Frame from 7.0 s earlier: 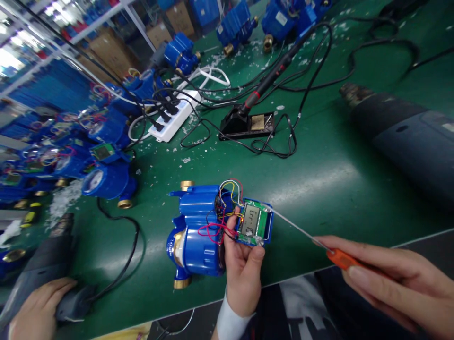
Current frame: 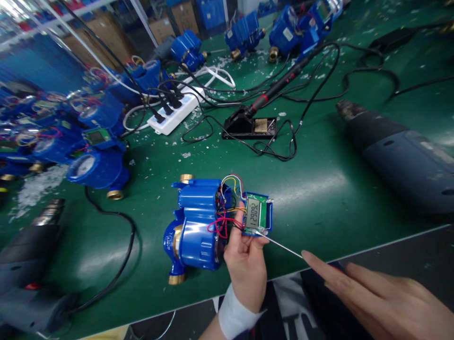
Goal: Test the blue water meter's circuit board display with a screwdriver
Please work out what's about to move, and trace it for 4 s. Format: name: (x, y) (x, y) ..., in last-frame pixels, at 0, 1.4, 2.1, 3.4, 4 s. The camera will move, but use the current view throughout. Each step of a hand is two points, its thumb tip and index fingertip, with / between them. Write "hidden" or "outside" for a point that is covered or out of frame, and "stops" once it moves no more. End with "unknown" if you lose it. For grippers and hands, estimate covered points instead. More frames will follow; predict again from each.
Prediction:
orange-handled screwdriver: (312, 262) (307, 260) (306, 254) (307, 258) (304, 252)
left hand: (263, 231)/(238, 205) (259, 228)/(227, 206) (258, 230)/(233, 205) stops
right hand: (354, 285)/(309, 261) (350, 285)/(307, 258) (338, 271)/(302, 252) (334, 280)/(304, 254) (329, 266)/(298, 248)

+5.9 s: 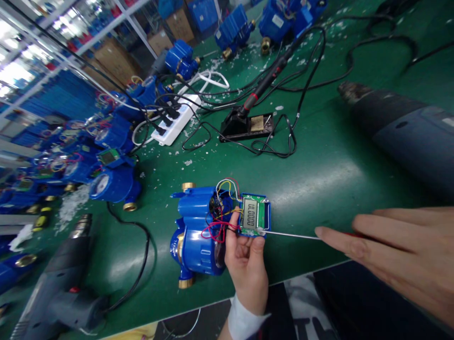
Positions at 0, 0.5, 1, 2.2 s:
left hand: (258, 232)/(234, 211) (258, 232)/(233, 211) (251, 228)/(237, 216) (275, 231)/(232, 210)

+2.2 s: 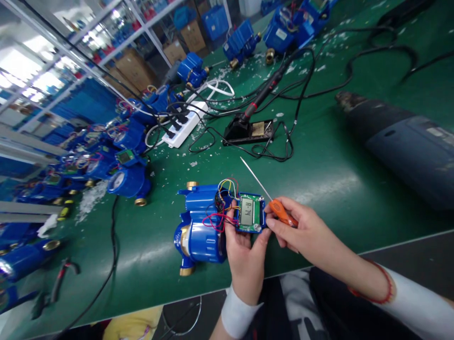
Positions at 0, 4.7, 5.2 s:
orange-handled screwdriver: (270, 200) (263, 189) (263, 189)
dark gray heat gun: (401, 147) (380, 217) (379, 220)
left hand: (268, 228)/(230, 208) (206, 267)/(199, 263) (206, 268)/(200, 262)
right hand: (271, 218)/(268, 216) (244, 190)/(242, 186) unknown

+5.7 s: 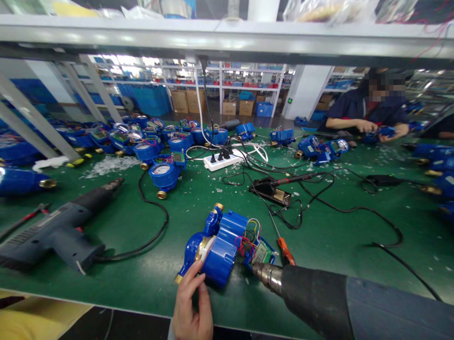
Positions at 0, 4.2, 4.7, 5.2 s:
orange-handled screwdriver: (280, 239) (280, 239) (280, 238) (289, 236)
dark gray heat gun: (358, 305) (378, 269) stops
left hand: (202, 286)/(206, 276) (261, 289)/(237, 257) (264, 274)/(239, 252) (262, 293)/(240, 266)

